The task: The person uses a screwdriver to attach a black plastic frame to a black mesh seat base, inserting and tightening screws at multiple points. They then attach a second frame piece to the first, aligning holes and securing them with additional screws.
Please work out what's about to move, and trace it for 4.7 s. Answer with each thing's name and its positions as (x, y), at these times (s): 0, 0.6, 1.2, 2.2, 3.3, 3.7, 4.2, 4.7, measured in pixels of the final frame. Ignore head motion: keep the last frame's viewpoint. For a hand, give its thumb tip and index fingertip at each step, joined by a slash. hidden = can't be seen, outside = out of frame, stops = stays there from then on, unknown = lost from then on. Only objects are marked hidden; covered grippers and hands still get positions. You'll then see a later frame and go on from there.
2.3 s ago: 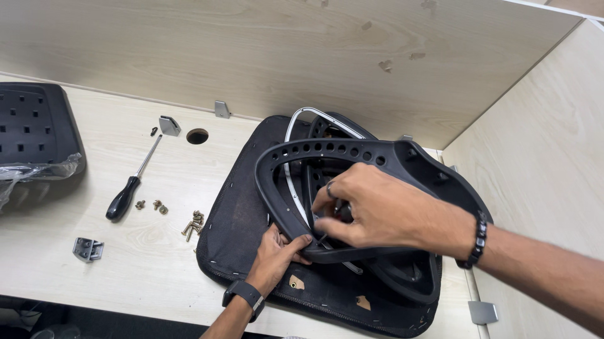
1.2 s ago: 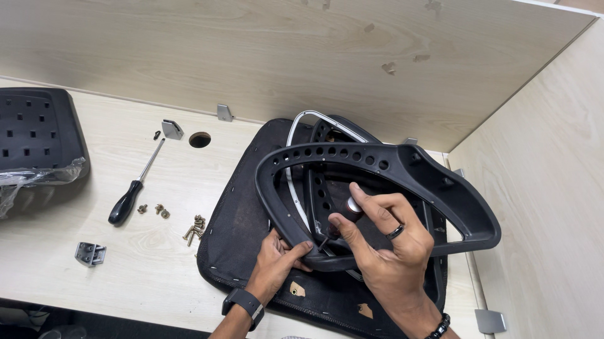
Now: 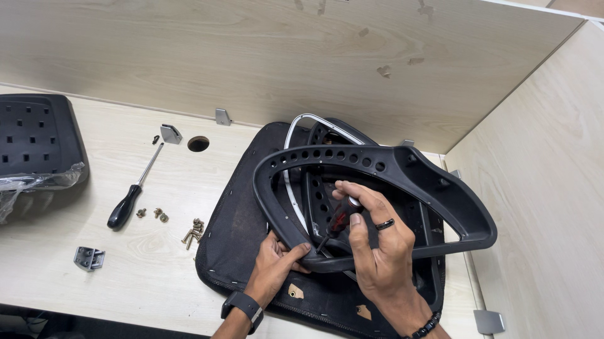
red and black screwdriver: (340, 218) (341, 222) (341, 223) (340, 223) (348, 222) (319, 191) (309, 189) (310, 191)
left hand: (307, 243)/(299, 239) (306, 243)/(299, 235) (302, 243)/(307, 240) (302, 245)/(313, 246) (296, 241)/(311, 247) (284, 228)/(293, 227) (286, 228)/(288, 223) (288, 224)/(291, 229)
right hand: (352, 214)/(345, 188) (358, 211)/(346, 198) (332, 218)/(340, 199) (334, 225)/(336, 203) (355, 213)/(365, 193) (324, 182)/(332, 163) (310, 181)/(315, 164) (312, 184)/(319, 165)

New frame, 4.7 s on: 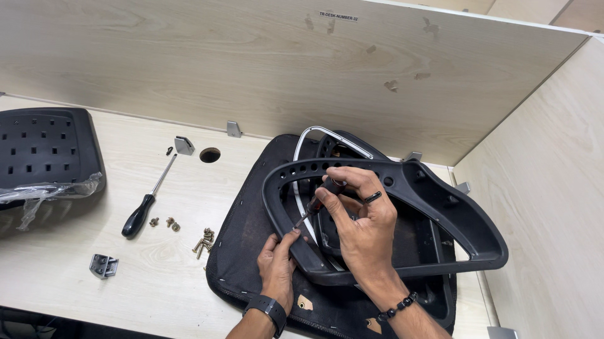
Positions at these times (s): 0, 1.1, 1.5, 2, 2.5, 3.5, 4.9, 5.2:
red and black screwdriver: (317, 201) (307, 202) (311, 202) (312, 196) (315, 195) (321, 199) (310, 198) (302, 197)
left hand: (295, 232)/(298, 238) (283, 231)/(297, 232) (293, 231)/(300, 235) stops
right hand: (319, 194)/(326, 175) (294, 205)/(301, 191) (305, 200)/(296, 181) (300, 199)/(308, 167) (303, 194)/(317, 166) (316, 200)/(329, 163) (303, 193)/(310, 169) (298, 194)/(297, 171)

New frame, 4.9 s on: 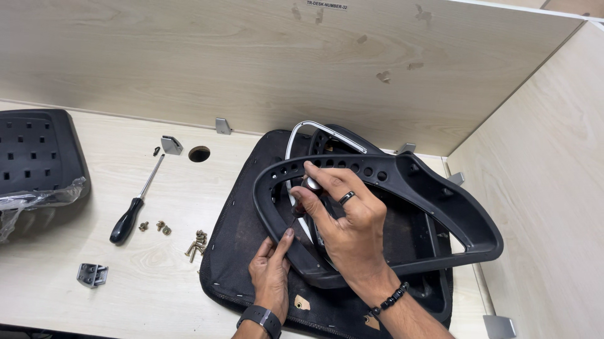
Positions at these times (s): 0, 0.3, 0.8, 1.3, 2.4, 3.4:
right hand: (296, 196)/(302, 170) (291, 197)/(289, 172) (288, 190)/(292, 161) (287, 192)/(297, 168) (309, 186)/(304, 164) (295, 192)/(302, 164)

